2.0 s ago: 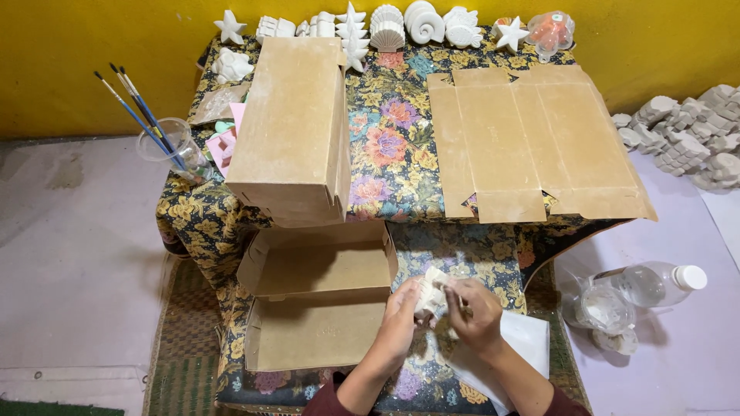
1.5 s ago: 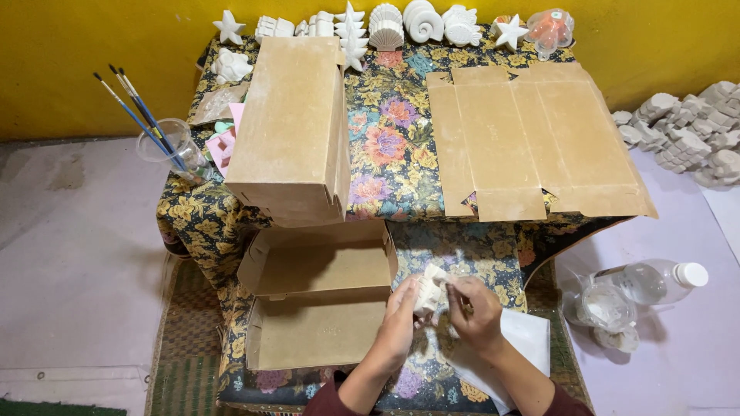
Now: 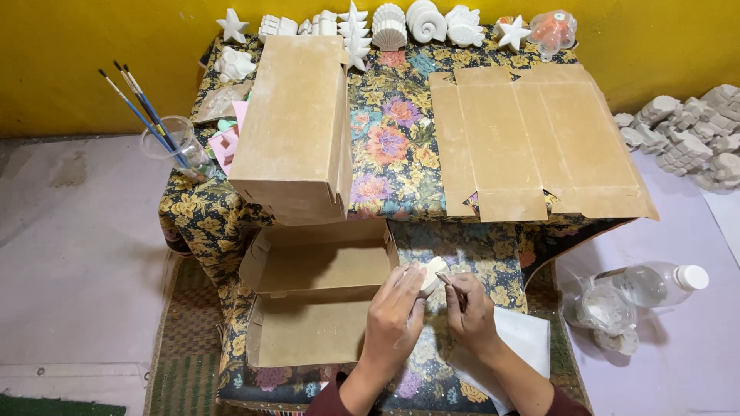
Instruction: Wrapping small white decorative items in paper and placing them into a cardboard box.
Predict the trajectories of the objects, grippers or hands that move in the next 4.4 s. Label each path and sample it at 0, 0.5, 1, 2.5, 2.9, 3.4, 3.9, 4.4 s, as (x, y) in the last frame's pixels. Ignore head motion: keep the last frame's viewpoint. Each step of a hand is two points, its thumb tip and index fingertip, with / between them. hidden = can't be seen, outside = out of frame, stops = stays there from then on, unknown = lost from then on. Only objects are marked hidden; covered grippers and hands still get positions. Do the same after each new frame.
white plaster fish figurine: (431, 276) (432, 276) (426, 279) (426, 289) (423, 283) (421, 285) (423, 291) (414, 295)
small piece of sandpaper: (444, 278) (444, 281) (454, 280) (440, 285) (429, 300) (435, 298) (442, 282) (430, 310)
left hand: (417, 298)/(423, 269) (420, 298)/(424, 272) (423, 298)/(419, 269) (406, 283)/(410, 280) (403, 281)/(415, 280) (407, 281)/(433, 283) (419, 281)/(431, 304) (396, 279)/(423, 276)
right hand: (449, 290)/(450, 285) (446, 294)/(446, 287) (458, 291)/(458, 289) (450, 294)/(453, 291) (439, 303)/(441, 300) (442, 302)/(446, 296) (447, 292)/(452, 292) (431, 318)/(428, 312)

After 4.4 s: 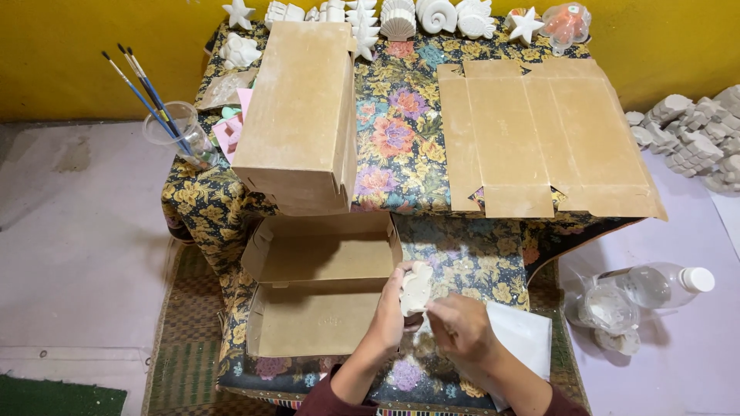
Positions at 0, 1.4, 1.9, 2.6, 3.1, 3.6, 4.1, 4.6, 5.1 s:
white plaster fish figurine: (415, 289) (422, 284) (422, 287) (415, 289) (421, 296) (422, 286) (415, 281) (408, 271) (432, 286)
small piece of sandpaper: (430, 304) (422, 300) (425, 299) (421, 303) (436, 282) (433, 288) (435, 296) (432, 289) (450, 276)
left hand: (397, 272)/(425, 269) (403, 269)/(439, 267) (405, 272)/(436, 269) (397, 270)/(432, 264) (406, 274)/(439, 277) (403, 273)/(429, 261) (394, 275)/(424, 262) (396, 274)/(418, 257) (445, 301)/(437, 265)
right hand: (431, 312)/(428, 305) (438, 308)/(429, 297) (439, 309)/(430, 299) (439, 310)/(428, 299) (453, 292)/(449, 286) (448, 298)/(440, 290) (437, 308)/(430, 299) (448, 302)/(443, 292) (457, 289)/(462, 280)

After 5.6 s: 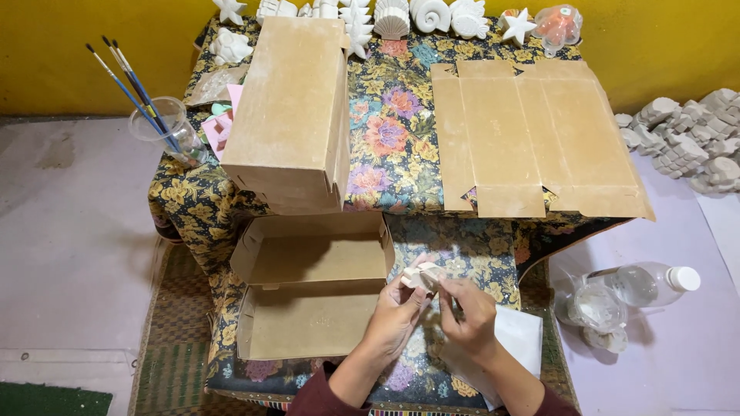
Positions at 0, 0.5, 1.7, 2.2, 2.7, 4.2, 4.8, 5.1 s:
white plaster fish figurine: (421, 277) (422, 278) (422, 276) (418, 276) (422, 279) (411, 292) stops
small piece of sandpaper: (430, 281) (437, 280) (438, 285) (434, 275) (439, 272) (416, 297) (420, 288) (422, 284)
left hand: (426, 288)/(421, 259) (433, 292)/(425, 257) (425, 290)/(422, 257) (418, 289)/(417, 259) (422, 290)/(423, 262) (394, 272)/(404, 290) (398, 270)/(412, 298) (398, 269)/(408, 297)
right hand: (446, 292)/(442, 285) (447, 293)/(448, 286) (449, 299)/(448, 288) (447, 289)/(449, 276) (450, 284)/(454, 274) (440, 306)/(426, 300) (432, 302)/(424, 294) (436, 298)/(427, 292)

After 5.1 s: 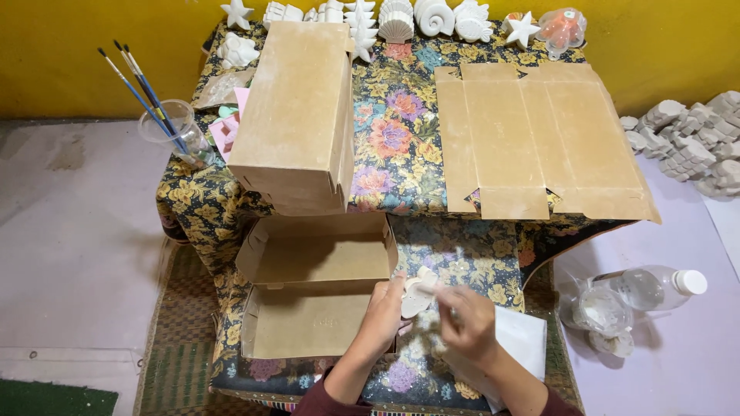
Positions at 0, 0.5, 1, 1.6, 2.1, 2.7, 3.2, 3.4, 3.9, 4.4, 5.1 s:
white plaster fish figurine: (417, 292) (419, 292) (428, 291) (409, 281) (416, 283) (422, 293) (413, 294) (407, 302) (414, 307) (418, 302) (426, 302)
small piece of sandpaper: (427, 287) (428, 287) (449, 280) (435, 295) (438, 295) (446, 289) hidden hidden hidden hidden hidden
left hand: (402, 270)/(412, 299) (407, 272)/(421, 302) (417, 278)/(437, 287) (399, 266)/(417, 261) (405, 272)/(429, 292) (417, 276)/(433, 263) (404, 281)/(412, 265) (406, 290)/(419, 270) (411, 332)/(400, 283) (417, 347)/(428, 323) (460, 363)/(452, 321)
right hand: (441, 300)/(432, 294) (449, 301)/(436, 293) (446, 304)/(449, 261) (446, 309)/(448, 300) (446, 299)/(441, 302) (447, 292)/(447, 293) (461, 265)/(462, 247) (435, 316)/(448, 263) (419, 309)/(434, 289) (434, 323)/(447, 292) (500, 334)/(504, 324)

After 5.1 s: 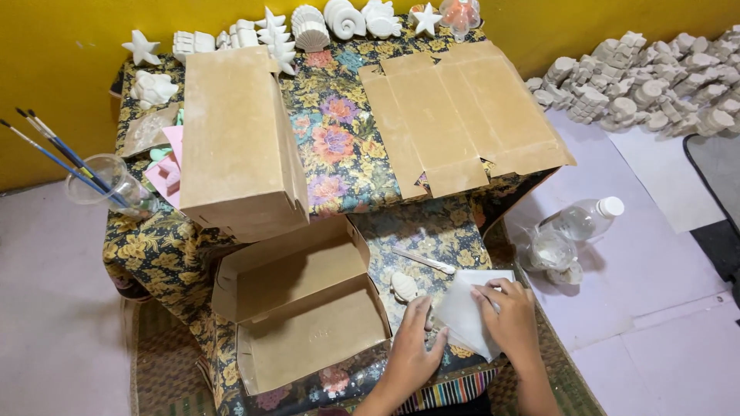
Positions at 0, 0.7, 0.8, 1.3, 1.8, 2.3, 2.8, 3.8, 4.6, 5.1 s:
translucent plastic bag: (474, 312) (498, 299) (470, 297) (410, 308) (387, 297) (390, 299) (372, 298) (338, 301) (352, 298) (326, 285)
left hand: (449, 331)/(433, 296) (478, 340)/(450, 296) (496, 376)/(449, 289) (402, 305)/(405, 299) (395, 305)/(379, 298) (378, 299)/(378, 286) (354, 300)/(351, 285) (339, 301)/(336, 290) (351, 296)/(347, 291) (314, 291)/(306, 278)
right hand: (476, 295)/(477, 285) (538, 294)/(533, 301) (489, 310)/(493, 318) (449, 303)/(446, 307) (419, 314)/(432, 321) (439, 305)/(439, 289) (415, 306)/(428, 292) (393, 287)/(410, 276) (386, 317)/(410, 239) (395, 306)/(406, 286)

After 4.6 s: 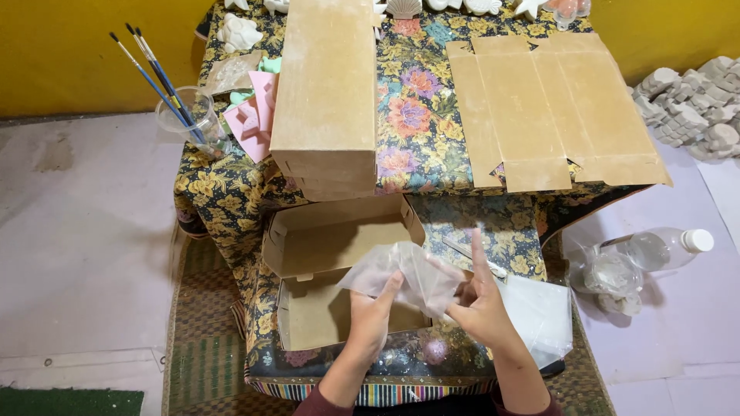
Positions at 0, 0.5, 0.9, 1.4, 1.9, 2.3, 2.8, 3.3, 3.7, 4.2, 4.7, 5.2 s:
white plaster fish figurine: hidden (444, 279) (436, 291) (445, 279) (435, 254) (425, 250) (434, 237) (441, 240) (449, 246) (452, 243) (427, 252) (415, 244)
translucent plastic bag: (402, 277) (377, 259) (375, 259) (398, 260) (413, 251) (418, 252) (428, 234) (431, 236) (443, 239) (450, 242) (420, 242) (412, 240)
left hand: (401, 275)/(396, 269) (365, 262)/(357, 248) (370, 262)/(370, 256) (390, 257)/(380, 247) (414, 248)/(405, 240) (437, 260)/(411, 244) (444, 250)/(440, 252) (468, 264)/(457, 253) (465, 270)/(448, 246) (428, 247)/(430, 231) (390, 229)/(421, 220) (416, 244)/(407, 223)
right hand: (435, 304)/(478, 229) (440, 294)/(455, 277) (446, 319)/(434, 281) (451, 292)/(448, 252) (443, 268)/(468, 219) (430, 270)/(462, 222) (441, 255)/(471, 226) (484, 249)/(475, 215) (455, 241)/(457, 244) (449, 254)/(459, 233) (442, 261)/(465, 215) (486, 258)/(476, 249)

